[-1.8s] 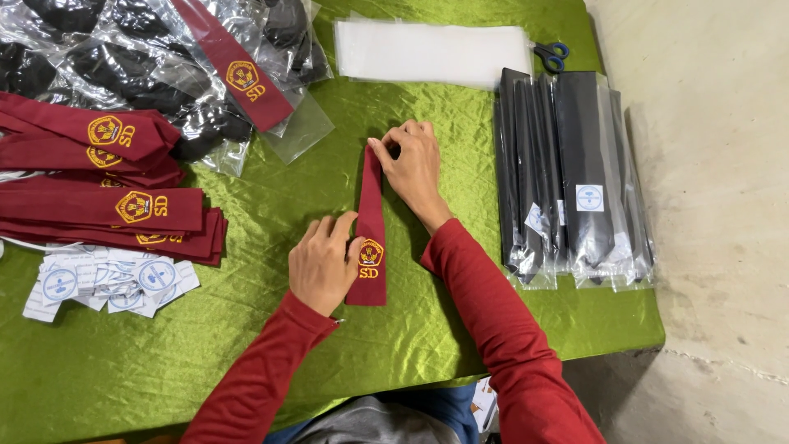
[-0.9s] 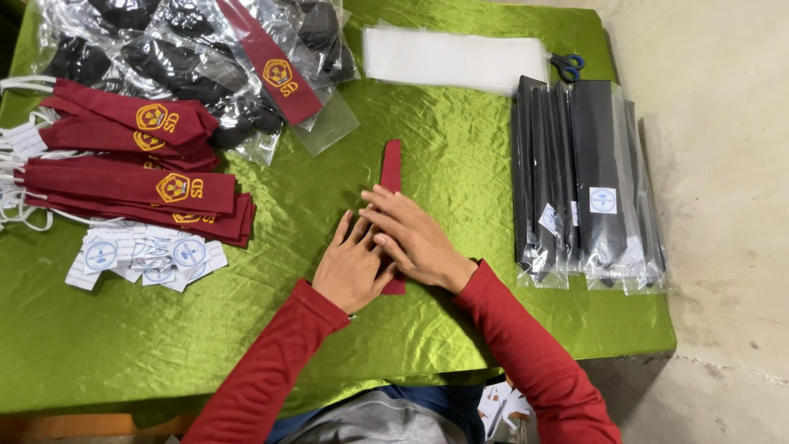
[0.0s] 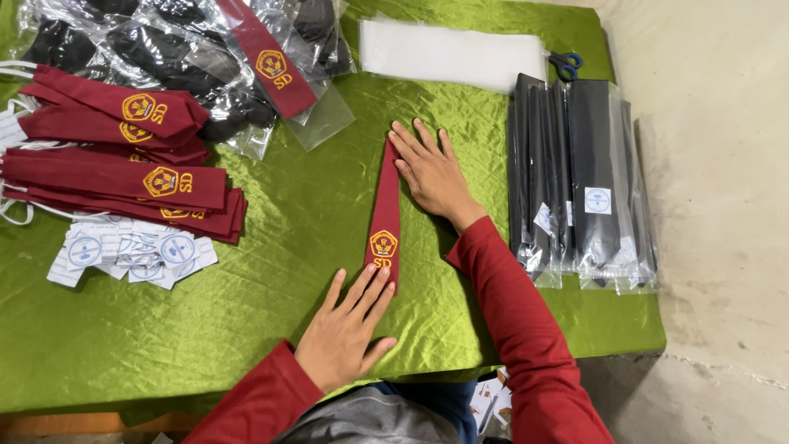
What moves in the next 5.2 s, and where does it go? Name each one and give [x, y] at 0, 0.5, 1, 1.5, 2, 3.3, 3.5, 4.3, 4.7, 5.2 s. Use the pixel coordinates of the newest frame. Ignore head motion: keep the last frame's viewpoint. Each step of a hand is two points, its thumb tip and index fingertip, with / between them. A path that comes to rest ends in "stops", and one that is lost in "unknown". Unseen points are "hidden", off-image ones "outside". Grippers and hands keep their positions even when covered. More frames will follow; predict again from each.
clear plastic sleeve: hidden hidden hidden hidden hidden [421, 45] [409, 47] [382, 59] [378, 61] [376, 52]
left hand: [400, 342]/[394, 283] [397, 249]/[408, 220] [406, 382]/[406, 317] [360, 207]/[366, 201] [350, 142]/[359, 139] [383, 121]/[365, 85] [374, 132]/[379, 121] [366, 122]/[363, 118] [366, 125]/[362, 115] [377, 126]/[365, 112]
right hand: [396, 163]/[390, 131] [396, 162]/[390, 130] [397, 161]/[390, 129] [440, 139]/[432, 115] [446, 104]/[444, 99] outside outside [411, 134]/[413, 134] [408, 135]/[414, 141] [410, 127]/[415, 135]

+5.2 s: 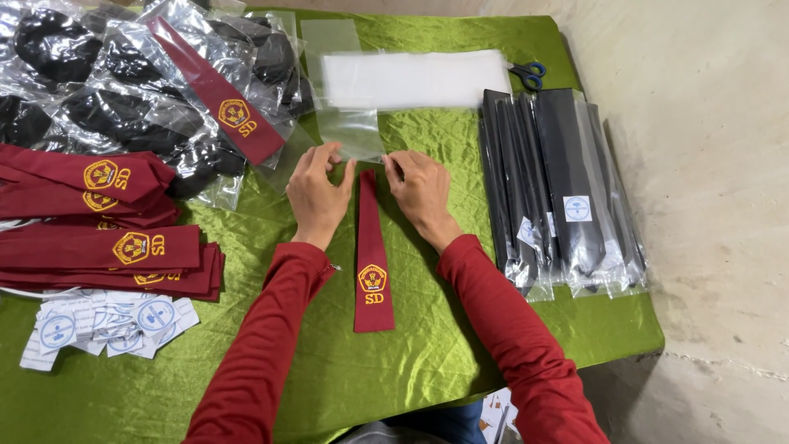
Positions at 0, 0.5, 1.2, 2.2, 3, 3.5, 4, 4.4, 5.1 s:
red school tie with gold SD emblem: [371, 250] [371, 250] [371, 250] [371, 250] [374, 247] [373, 249] [371, 249] [368, 246] [366, 220]
clear plastic sleeve: [341, 90] [353, 92] [355, 91] [357, 94] [359, 98] [361, 97] [358, 138] [363, 200] [376, 220]
left hand: [351, 162]/[337, 149] [344, 163]/[341, 163] [348, 165]/[345, 168] [369, 186]/[346, 158] [378, 209]/[369, 200] [375, 328]/[360, 307] [375, 325]/[355, 288] [377, 325]/[355, 283] [365, 300]/[367, 301]
right hand: [385, 159]/[391, 166] [384, 163]/[387, 168] [383, 167]/[391, 171] [382, 168]/[389, 174] [383, 170]/[391, 176] [386, 175]/[393, 180] [383, 220]/[389, 222] [396, 290]/[401, 294] [395, 323]/[402, 323]

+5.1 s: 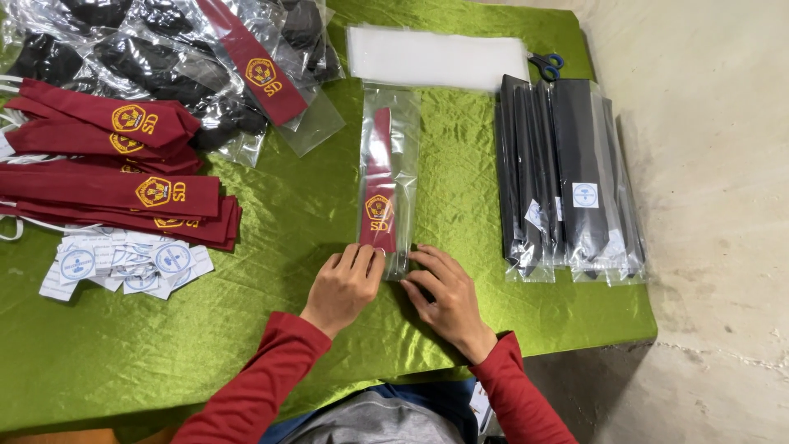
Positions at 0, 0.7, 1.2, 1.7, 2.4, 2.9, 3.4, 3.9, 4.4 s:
red school tie with gold SD emblem: [380, 181] [377, 179] [393, 186] [376, 182] [380, 180] [344, 153] [379, 147] [403, 210] [398, 179]
clear plastic sleeve: [390, 180] [385, 182] [405, 186] [382, 183] [376, 186] [341, 151] [392, 139] [392, 203] [384, 178]
left hand: [373, 257]/[374, 260] [370, 166]/[339, 140] [381, 159]/[370, 143] [371, 153]/[369, 148] [364, 153]/[358, 137] [334, 135]/[300, 107] [213, 128]/[292, 91] [397, 210]/[403, 172] [379, 181]/[368, 121]
right hand: [400, 279]/[407, 279] [405, 151]/[412, 139] [399, 150]/[406, 131] [395, 156]/[417, 116] [387, 158]/[401, 121] [385, 209]/[384, 137] [466, 136]/[474, 129] [459, 134]/[460, 124] [411, 150]/[405, 147]

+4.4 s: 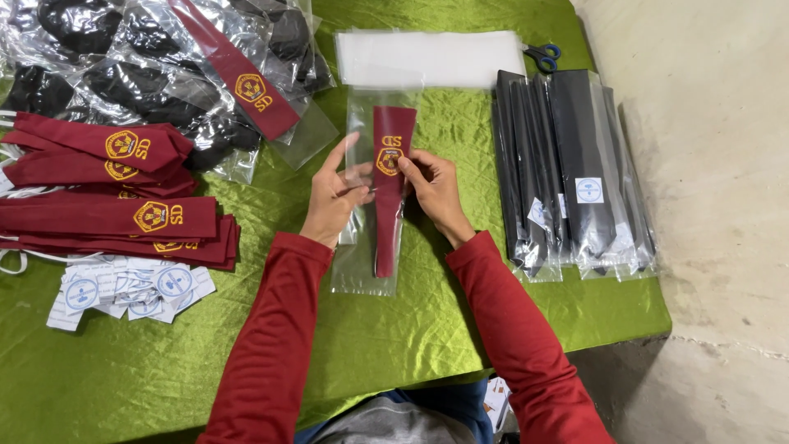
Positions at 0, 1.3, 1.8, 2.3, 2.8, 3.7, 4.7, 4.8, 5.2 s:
red school tie with gold SD emblem: [390, 189] [363, 179] [356, 174] [375, 202] [374, 194] [344, 178] [402, 230] [402, 212] [361, 154]
clear plastic sleeve: [375, 189] [358, 181] [357, 176] [374, 198] [372, 193] [337, 175] [390, 234] [392, 219] [359, 157]
left hand: [371, 191]/[355, 133] [347, 172]/[315, 126] [337, 168]/[309, 125] [370, 172]/[356, 139] [359, 179]/[341, 136] [311, 154]/[293, 139] [396, 220]/[399, 177] [390, 208]/[392, 167] [346, 170]/[319, 128]
right hand: [400, 158]/[394, 156] [375, 203]/[379, 200] [380, 209]/[381, 206] [382, 181]/[386, 185] [380, 181]/[383, 177] [387, 219]/[376, 172] [433, 147]/[454, 118] [424, 149]/[441, 117] [381, 182]/[384, 153]

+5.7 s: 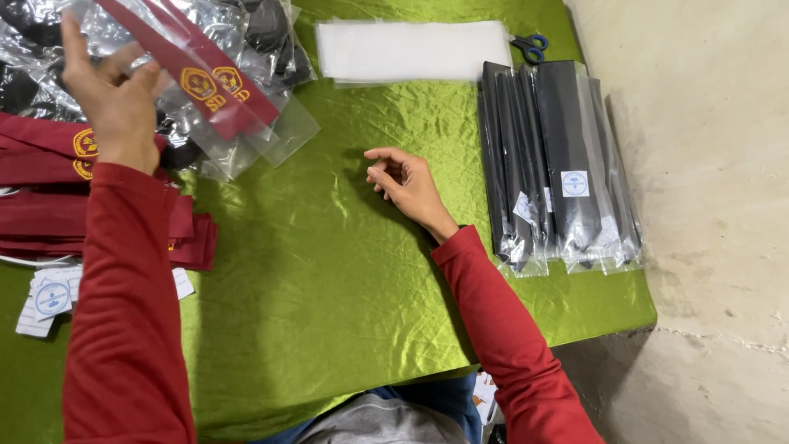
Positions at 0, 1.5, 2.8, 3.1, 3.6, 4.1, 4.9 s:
red school tie with gold SD emblem: [173, 52] [161, 76] stops
clear plastic sleeve: [176, 64] [166, 87] stops
red school tie with gold SD emblem and white cord: [62, 212] [78, 224] [328, 182] [352, 174] [358, 173] [354, 174] [353, 179]
left hand: [157, 67]/[60, 19] [189, 219]/[155, 213] [226, 163]/[240, 144] [192, 153]/[220, 137] [170, 151]/[80, 157] [284, 173]/[284, 157] [304, 187]/[294, 166]
right hand: [369, 172]/[365, 158] [369, 169]/[364, 158] [401, 156]/[401, 158] [420, 159]/[426, 167] [440, 143]/[442, 147] [440, 149]/[437, 150] [415, 167]/[427, 167]

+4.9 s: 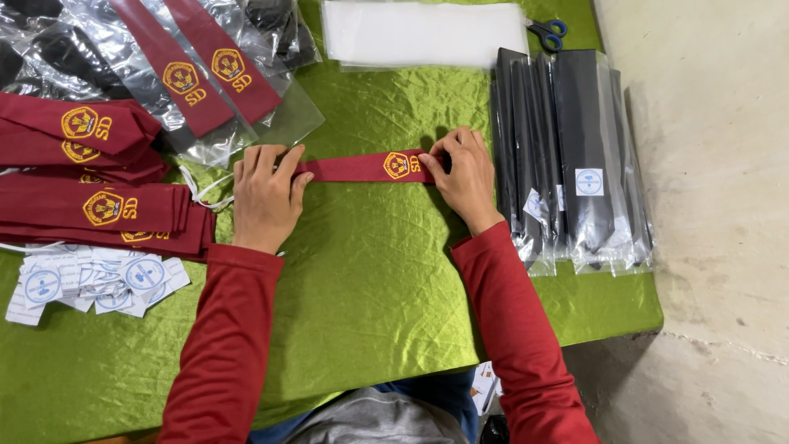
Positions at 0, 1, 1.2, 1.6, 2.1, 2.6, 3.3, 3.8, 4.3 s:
left hand: [308, 173]/[299, 151] [342, 194]/[307, 153] [378, 206]/[370, 163] [358, 210]/[327, 163] [361, 210]/[330, 164] [361, 211]/[330, 165] [359, 211]/[329, 164] [343, 198]/[327, 163] [297, 177]/[293, 153]
right hand: [424, 155]/[436, 156] [422, 159]/[431, 128] [405, 161]/[401, 127] [439, 154]/[446, 125] [436, 153]/[444, 123] [415, 157]/[418, 127] [384, 171]/[378, 134] [454, 140]/[447, 120] [428, 162]/[438, 153]

